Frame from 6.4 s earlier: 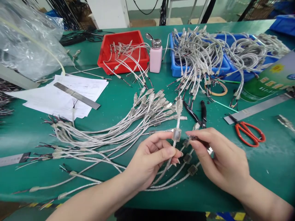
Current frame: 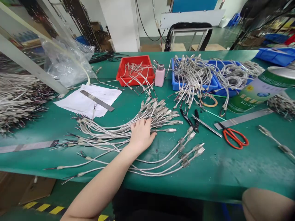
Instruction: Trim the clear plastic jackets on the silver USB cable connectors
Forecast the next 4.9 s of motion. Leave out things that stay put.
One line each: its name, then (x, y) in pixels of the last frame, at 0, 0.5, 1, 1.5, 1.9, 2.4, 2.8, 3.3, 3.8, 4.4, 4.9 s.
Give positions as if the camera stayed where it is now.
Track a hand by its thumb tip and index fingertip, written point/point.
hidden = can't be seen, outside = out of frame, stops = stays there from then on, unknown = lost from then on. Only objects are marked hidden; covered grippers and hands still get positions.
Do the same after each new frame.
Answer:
bunch of silver USB cables: (129, 134) (129, 134) (129, 134) (129, 134) (129, 134) (154, 127) (155, 129) (147, 117) (139, 115) (149, 122) (154, 124)
left hand: (155, 132)/(152, 120) (155, 132)/(152, 120) (154, 130)/(151, 120) (153, 130)/(151, 120) (154, 130)/(151, 123) (153, 131)/(152, 129) (152, 133)/(155, 130) (155, 122)/(155, 125) (147, 118)/(146, 129) (161, 128)/(164, 129) (166, 133)/(167, 134)

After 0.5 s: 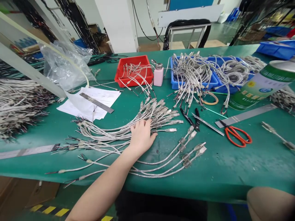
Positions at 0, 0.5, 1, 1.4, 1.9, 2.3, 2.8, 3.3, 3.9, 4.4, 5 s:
bunch of silver USB cables: (129, 135) (129, 135) (129, 135) (129, 135) (153, 128) (154, 130) (145, 119) (137, 118) (147, 124) (152, 126) (158, 132)
left hand: (155, 133)/(151, 121) (154, 132)/(151, 121) (153, 131)/(151, 121) (154, 131)/(150, 124) (153, 132)/(152, 130) (152, 135)/(155, 131) (154, 123)/(154, 127) (145, 120)/(145, 131) (159, 130)/(163, 130) (165, 135)/(167, 135) (174, 147)/(169, 140)

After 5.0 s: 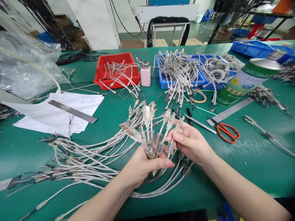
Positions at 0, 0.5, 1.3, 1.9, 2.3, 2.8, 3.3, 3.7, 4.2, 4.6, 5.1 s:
slim metal craft knife: (201, 125) (201, 125) (201, 125) (193, 117) (167, 144) (163, 147) (164, 144) (164, 143) (164, 142) (170, 139) (163, 143)
bunch of silver USB cables: (155, 148) (155, 148) (142, 137) (138, 136) (142, 137) (146, 139) (146, 139) (146, 139) (145, 140) (145, 137) (145, 136)
left hand: (174, 162)/(167, 152) (174, 162)/(167, 152) (157, 141)/(158, 135) (156, 144)/(155, 145) (158, 144)/(160, 137) (161, 147)/(159, 149) (163, 148)/(155, 152) (163, 149)/(156, 150) (163, 147)/(159, 146) (159, 143)/(160, 140) (157, 143)/(156, 153)
right hand: (174, 134)/(169, 122) (171, 135)/(168, 136) (201, 107)/(197, 107) (193, 117)/(194, 118) (173, 148)/(163, 138) (170, 150)/(162, 141) (170, 148)/(164, 138) (170, 147)/(164, 139) (170, 147)/(165, 137) (176, 144)/(171, 137) (168, 147)/(163, 141)

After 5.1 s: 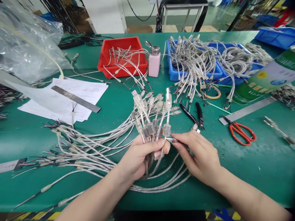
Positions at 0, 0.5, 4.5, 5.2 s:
slim metal craft knife: (174, 141) (184, 132) hidden (208, 128)
bunch of silver USB cables: (152, 131) (150, 129) (169, 138) (162, 142)
black flush cutters: (195, 117) (195, 117) hidden (177, 133)
left hand: (166, 139)/(164, 152) (163, 135)/(163, 144) (186, 155)/(181, 151) (179, 150)/(179, 148)
right hand: (177, 145)/(172, 137) (186, 134)/(182, 127) unknown

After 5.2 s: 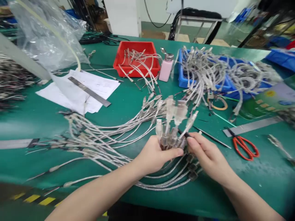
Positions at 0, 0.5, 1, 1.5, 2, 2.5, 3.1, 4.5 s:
bunch of silver USB cables: (170, 141) (170, 137) (170, 132) (170, 135) (171, 133) (167, 134) stops
black flush cutters: (186, 135) (188, 140) (191, 145) (189, 132) (190, 131) (196, 133) (187, 133) (187, 141)

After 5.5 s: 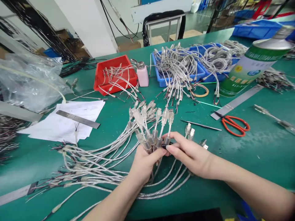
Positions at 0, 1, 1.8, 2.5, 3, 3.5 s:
bunch of silver USB cables: (153, 142) (156, 145) (157, 145) (157, 142) (150, 140) (147, 140)
black flush cutters: (169, 146) (182, 129) (180, 129) (178, 129) (182, 114) (188, 117)
left hand: (168, 148)/(167, 149) (171, 154)/(170, 148) (176, 158)/(168, 158) (173, 156)/(165, 156) (164, 147)/(163, 142) (162, 145)/(161, 140)
right hand: (169, 147)/(163, 143) (174, 131)/(177, 137) (173, 131)/(168, 137) (171, 132)/(170, 137) (174, 123)/(173, 117) (206, 116)/(205, 119)

